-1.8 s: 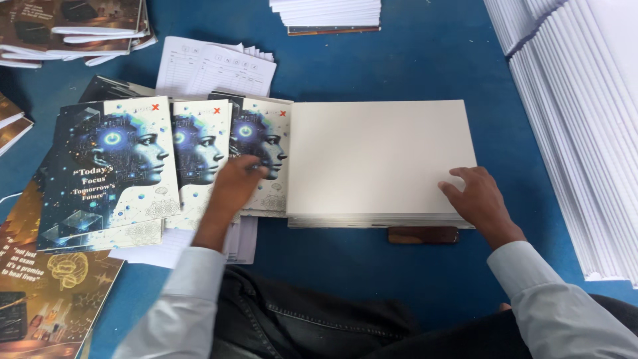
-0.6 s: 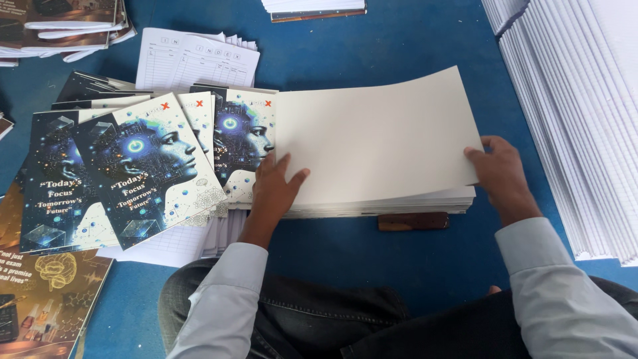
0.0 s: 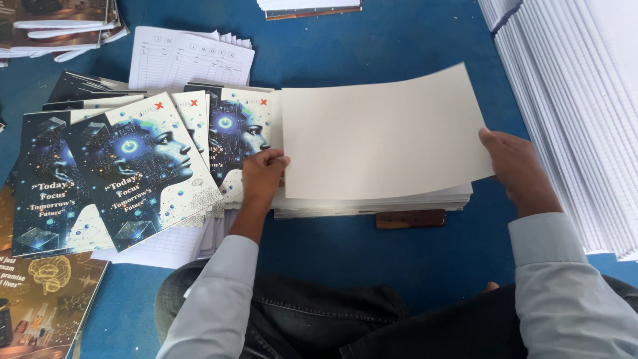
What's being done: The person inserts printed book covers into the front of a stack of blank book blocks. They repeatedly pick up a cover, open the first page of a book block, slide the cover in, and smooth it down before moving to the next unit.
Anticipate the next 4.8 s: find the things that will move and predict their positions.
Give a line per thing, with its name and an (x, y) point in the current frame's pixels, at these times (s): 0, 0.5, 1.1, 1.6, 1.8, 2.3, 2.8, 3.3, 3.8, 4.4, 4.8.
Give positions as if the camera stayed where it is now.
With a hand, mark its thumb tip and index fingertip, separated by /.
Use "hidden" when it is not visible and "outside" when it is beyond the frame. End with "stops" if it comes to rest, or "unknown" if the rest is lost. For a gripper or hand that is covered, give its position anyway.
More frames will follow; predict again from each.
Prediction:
printed book cover with white inside: (384, 141) (400, 143) (371, 122) (360, 126) (360, 132) (358, 134) stops
left hand: (287, 159)/(284, 153) (311, 163)/(306, 155) (329, 145)/(323, 169) (329, 158)/(313, 166) (325, 162)/(303, 142) (316, 162)/(302, 142) (313, 166)/(301, 143) stops
right hand: (487, 131)/(485, 140) (431, 140)/(419, 131) (353, 155)/(360, 152) (370, 127)/(387, 95) (366, 131)/(383, 98) (363, 134)/(380, 103) (362, 137)/(378, 106) stops

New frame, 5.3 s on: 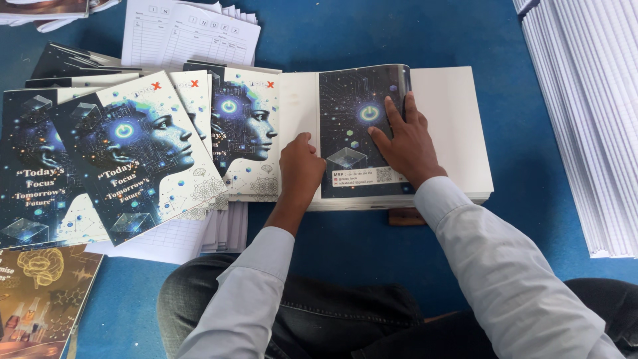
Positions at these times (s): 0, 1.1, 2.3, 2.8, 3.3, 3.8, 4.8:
brown wooden creasing block: (409, 217) (409, 217) (414, 229) (404, 174) (407, 152) (400, 72) (410, 205)
left hand: (318, 160)/(309, 136) (356, 177)/(342, 135) (344, 181)/(349, 134) (353, 171)/(370, 135) (364, 189)/(373, 132) (363, 191)/(372, 134) (361, 188)/(361, 127)
right hand: (372, 131)/(388, 101) (369, 131)/(388, 103) (421, 224)/(418, 217) (417, 180)/(396, 165) (421, 159)/(411, 144) (414, 78)/(410, 77) (419, 209)/(408, 205)

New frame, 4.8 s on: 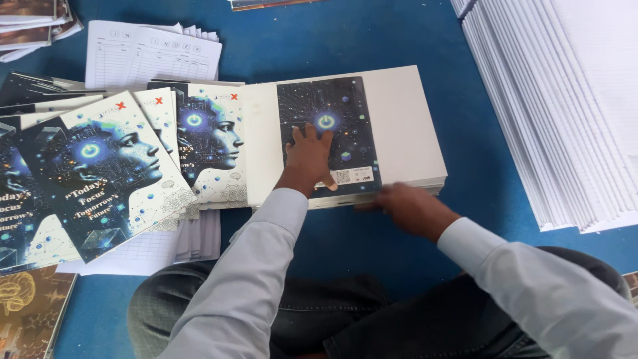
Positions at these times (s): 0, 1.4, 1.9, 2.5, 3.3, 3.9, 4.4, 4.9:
printed book cover with white inside: (328, 137) (300, 115) (189, 125) (106, 159) stops
printed book cover with white inside: (399, 128) (399, 128) (399, 128) (331, 142) (330, 144) (356, 141) (345, 135) (350, 132)
brown wooden creasing block: (379, 204) (386, 219) stops
left hand: (333, 191)/(329, 133) (312, 137)/(302, 124) (119, 155)/(118, 127) (75, 204)/(51, 184) (237, 157)/(234, 158) (270, 154)/(268, 163) (253, 148)/(246, 146) (250, 150)/(241, 143)
right hand: (387, 208)/(378, 204) (375, 154)/(359, 158) (388, 158)/(396, 156) (409, 158)/(437, 147) (441, 136)/(445, 132) (452, 116)/(456, 116) (437, 135)/(454, 114) (457, 128)/(463, 116)

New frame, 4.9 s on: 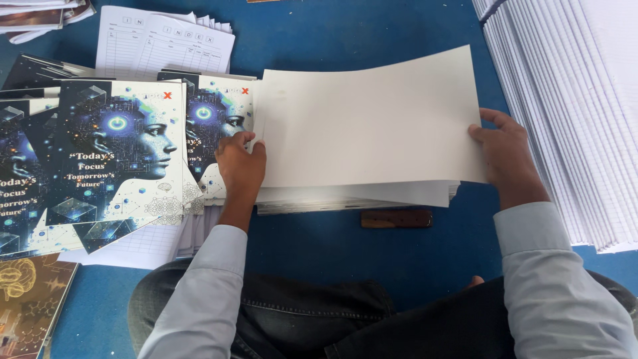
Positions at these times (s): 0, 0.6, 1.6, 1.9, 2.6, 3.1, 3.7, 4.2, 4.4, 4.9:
printed book cover with white inside: (371, 125) (385, 131) (338, 127) (342, 123) (341, 127) (340, 128) (340, 129) (341, 129) stops
left hand: (260, 142)/(251, 134) (282, 147)/(279, 140) (307, 146)/(299, 143) (303, 148)/(292, 134) (301, 146)/(295, 139) (302, 148)/(298, 141) (302, 148)/(297, 133) (296, 145)/(297, 124) (300, 147)/(304, 124) (300, 149)/(304, 126)
right hand: (474, 128)/(480, 116) (482, 104)/(468, 108) (344, 143)/(339, 133) (353, 130)/(360, 94) (346, 132)/(362, 96) (344, 135)/(359, 100) (343, 136)/(359, 102) (345, 134)/(360, 104) (344, 134)/(362, 105) (379, 157)/(386, 155)

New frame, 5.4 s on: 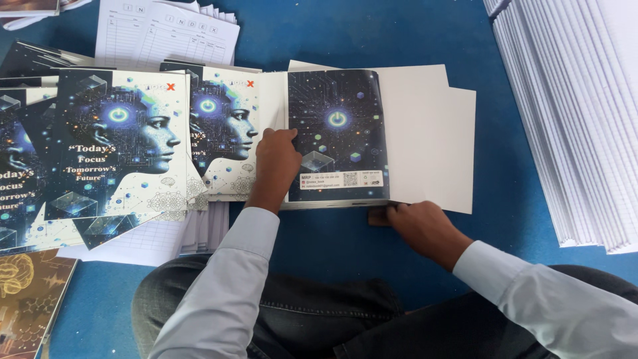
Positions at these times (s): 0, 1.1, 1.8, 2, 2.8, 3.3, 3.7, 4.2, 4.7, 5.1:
printed book cover with white inside: (120, 141) (120, 141) (120, 141) (120, 141) (120, 141) (120, 141) (120, 141) (242, 102) (127, 141) (105, 150)
printed book cover with white inside: (337, 135) (330, 133) (333, 133) (333, 135) (335, 139) (340, 141) (323, 132) (242, 105) (124, 143) (104, 151)
printed book cover with white inside: (424, 143) (424, 143) (424, 143) (424, 143) (424, 143) (424, 143) (424, 143) (424, 143) (364, 145) (363, 142)
brown wooden creasing block: (391, 216) (369, 170) (369, 71) (368, 89) (384, 208) (390, 232) stops
left hand: (292, 151)/(294, 130) (321, 181)/(332, 127) (321, 179)/(332, 127) (322, 177)/(333, 128) (325, 178)/(335, 129) (355, 173)/(337, 153) (365, 151)/(341, 129) (185, 123)/(169, 81) (61, 167)/(69, 156) (42, 193)/(42, 168)
right hand: (404, 222)/(402, 215) (386, 179)/(371, 162) (381, 75)/(377, 74) (380, 92)/(378, 90) (394, 214)/(382, 202) (387, 169)/(384, 167) (399, 150)/(364, 160) (407, 141)/(382, 158) (430, 166)/(465, 163) (436, 166)/(469, 167)

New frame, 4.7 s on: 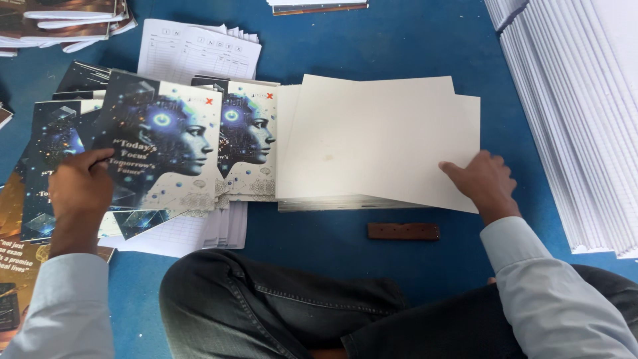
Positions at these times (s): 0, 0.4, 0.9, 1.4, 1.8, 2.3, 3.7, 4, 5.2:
printed book cover with white inside: (159, 142) (139, 151) stops
printed book cover with white inside: (159, 142) (138, 151) stops
printed book cover with white inside: (379, 143) (379, 140) (383, 133) (389, 134) (395, 134) (368, 115) (351, 129) (350, 130) (363, 133)
left hand: (103, 162)/(110, 154) (83, 188)/(84, 165) (267, 149)/(255, 141) (285, 145)/(277, 136) (306, 154)/(304, 139) (312, 145)/(309, 133) (318, 146)/(314, 142) (319, 148)/(314, 149) (330, 151)/(335, 137)
right hand: (442, 168)/(477, 166) (448, 168)/(481, 169) (479, 141)/(485, 134) (489, 131)/(486, 133) (476, 109)/(455, 116) (371, 145)/(390, 111) (350, 160)/(366, 122) (350, 160)/(364, 122) (391, 182)/(392, 166)

